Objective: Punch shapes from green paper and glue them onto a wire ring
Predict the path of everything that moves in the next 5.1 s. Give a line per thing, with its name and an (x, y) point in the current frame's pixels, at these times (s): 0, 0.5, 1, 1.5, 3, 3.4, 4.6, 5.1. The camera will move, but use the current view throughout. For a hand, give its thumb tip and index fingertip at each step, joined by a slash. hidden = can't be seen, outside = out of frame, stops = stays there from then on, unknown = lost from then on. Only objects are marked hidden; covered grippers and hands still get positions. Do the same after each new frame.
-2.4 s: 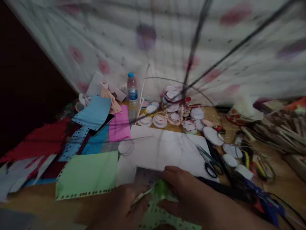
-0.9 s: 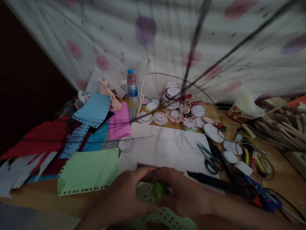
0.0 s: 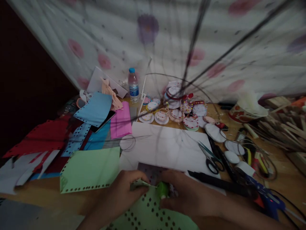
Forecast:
small green craft punch: (163, 190) (163, 181) (167, 171) (186, 177) (146, 185) (148, 188) (156, 200) (154, 196)
green punched paper with heart cutout: (151, 214) (153, 212) (145, 212) (147, 201) (174, 216) (165, 215) (171, 217) (167, 219)
left hand: (145, 187)/(150, 188) (144, 186)/(147, 187) (136, 185)/(137, 187) (128, 171)/(125, 170) (143, 180)/(147, 180) unknown
right hand: (165, 205)/(160, 194) (160, 192)/(158, 188) (167, 159)/(168, 182) (186, 171)/(171, 169) (173, 190)/(169, 189) (164, 186)/(171, 196) (160, 187)/(166, 200) (159, 187)/(163, 198)

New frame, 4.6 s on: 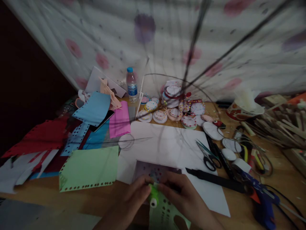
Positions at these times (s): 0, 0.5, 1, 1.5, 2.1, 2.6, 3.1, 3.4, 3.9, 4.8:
small green craft punch: (153, 195) (151, 192) (151, 189) (152, 189) (152, 190) (153, 189) (153, 189) (155, 187) (150, 181) (151, 184)
green punched paper with heart cutout: (167, 212) (164, 214) (163, 211) (164, 212) (164, 212) (165, 212) (162, 213) (160, 217) (162, 206) (165, 207)
left hand: (152, 188)/(158, 185) (156, 202)/(159, 183) (156, 200)/(155, 183) (156, 201)/(156, 180) (155, 202)/(153, 181) (155, 199)/(153, 182) (157, 197)/(155, 184) (156, 194)/(160, 182) (151, 191)/(154, 174) (151, 192)/(151, 172)
right hand: (157, 183)/(163, 196) (156, 183)/(160, 194) (163, 185)/(162, 192) (163, 186)/(161, 193) (163, 186)/(161, 192) (163, 185)/(161, 192) (160, 202)/(155, 176) (161, 202)/(145, 182) (170, 183)/(172, 196) (171, 185)/(169, 190)

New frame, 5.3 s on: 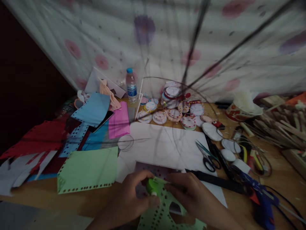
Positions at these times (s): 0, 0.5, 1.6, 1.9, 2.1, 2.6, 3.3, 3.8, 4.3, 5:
small green craft punch: (153, 187) (154, 188) (154, 183) (155, 185) (150, 181) (149, 197) (150, 181) (151, 184) (153, 190) (152, 193)
green punched paper with heart cutout: (164, 211) (164, 211) (159, 215) (162, 214) (164, 210) (170, 210) (162, 215) (164, 213) (166, 215) (165, 217)
left hand: (152, 197)/(151, 176) (156, 197)/(156, 183) (156, 191)/(159, 177) (156, 194)/(159, 181) (150, 191)/(156, 174) (147, 206)/(152, 188) (150, 185)/(152, 175) (154, 192)/(153, 178) (154, 202)/(154, 181) (153, 206)/(153, 182)
right hand: (168, 185)/(169, 197) (166, 183)/(164, 191) (163, 195)/(148, 181) (168, 200)/(157, 182) (174, 190)/(173, 197) (176, 182)/(173, 187) (173, 200)/(160, 188) (177, 192)/(166, 188) (173, 190)/(171, 197) (170, 190)/(174, 202)

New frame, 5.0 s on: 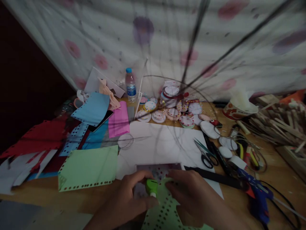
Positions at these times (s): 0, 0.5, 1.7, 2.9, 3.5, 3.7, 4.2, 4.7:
small green craft punch: (152, 188) (154, 189) (156, 190) (149, 174) (151, 180) (151, 180) (152, 183) (153, 184)
green punched paper with heart cutout: (165, 210) (165, 212) (165, 211) (163, 202) (163, 204) (162, 204) (163, 205) (160, 207)
left hand: (153, 200)/(153, 178) (153, 202)/(155, 179) (157, 199)/(158, 182) (149, 172)/(154, 171) (154, 184)/(153, 174) (152, 183)/(153, 174) (153, 194)/(154, 175) (155, 195)/(159, 177)
right hand: (169, 185)/(173, 196) (166, 183)/(161, 193) (167, 209)/(153, 177) (172, 180)/(177, 193) (172, 181)/(170, 190) (173, 182)/(174, 193) (173, 186)/(167, 192) (170, 185)/(164, 193)

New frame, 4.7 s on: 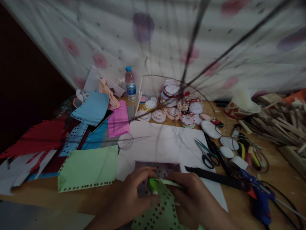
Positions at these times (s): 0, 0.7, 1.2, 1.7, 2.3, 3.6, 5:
small green craft punch: (153, 186) (154, 186) (154, 188) (155, 187) (156, 189) (152, 179) (155, 183)
green punched paper with heart cutout: (161, 210) (163, 212) (165, 210) (165, 210) (167, 211) (172, 204) (171, 203)
left hand: (156, 196)/(159, 178) (157, 198)/(160, 178) (156, 199)/(155, 177) (157, 199)/(156, 177) (156, 200)/(157, 180) (150, 187)/(159, 173) (158, 193)/(158, 175)
right hand: (170, 187)/(165, 195) (176, 191)/(167, 196) (176, 187)/(168, 191) (170, 182)/(164, 188) (166, 181)/(164, 192) (177, 180)/(168, 181) (180, 182)/(172, 184)

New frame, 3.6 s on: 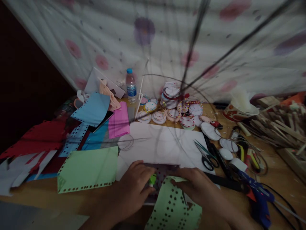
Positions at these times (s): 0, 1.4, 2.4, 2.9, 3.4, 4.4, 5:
small green craft punch: (152, 180) (155, 184) (157, 188) (156, 187) (159, 188) (153, 189) (156, 177)
green punched paper with heart cutout: (172, 206) (171, 205) (169, 210) (168, 209) (169, 216) (173, 207) (171, 205)
left hand: (151, 188)/(159, 174) (158, 194)/(158, 176) (161, 199)/(159, 179) (158, 195)/(158, 181) (161, 198)/(162, 188) (154, 203)/(157, 182) (160, 177)/(161, 176)
right hand: (177, 182)/(168, 182) (180, 183)/(172, 185) (182, 192)/(169, 194) (178, 188)/(165, 189) (168, 213)/(155, 183) (177, 188)/(170, 180) (174, 182)/(174, 181)

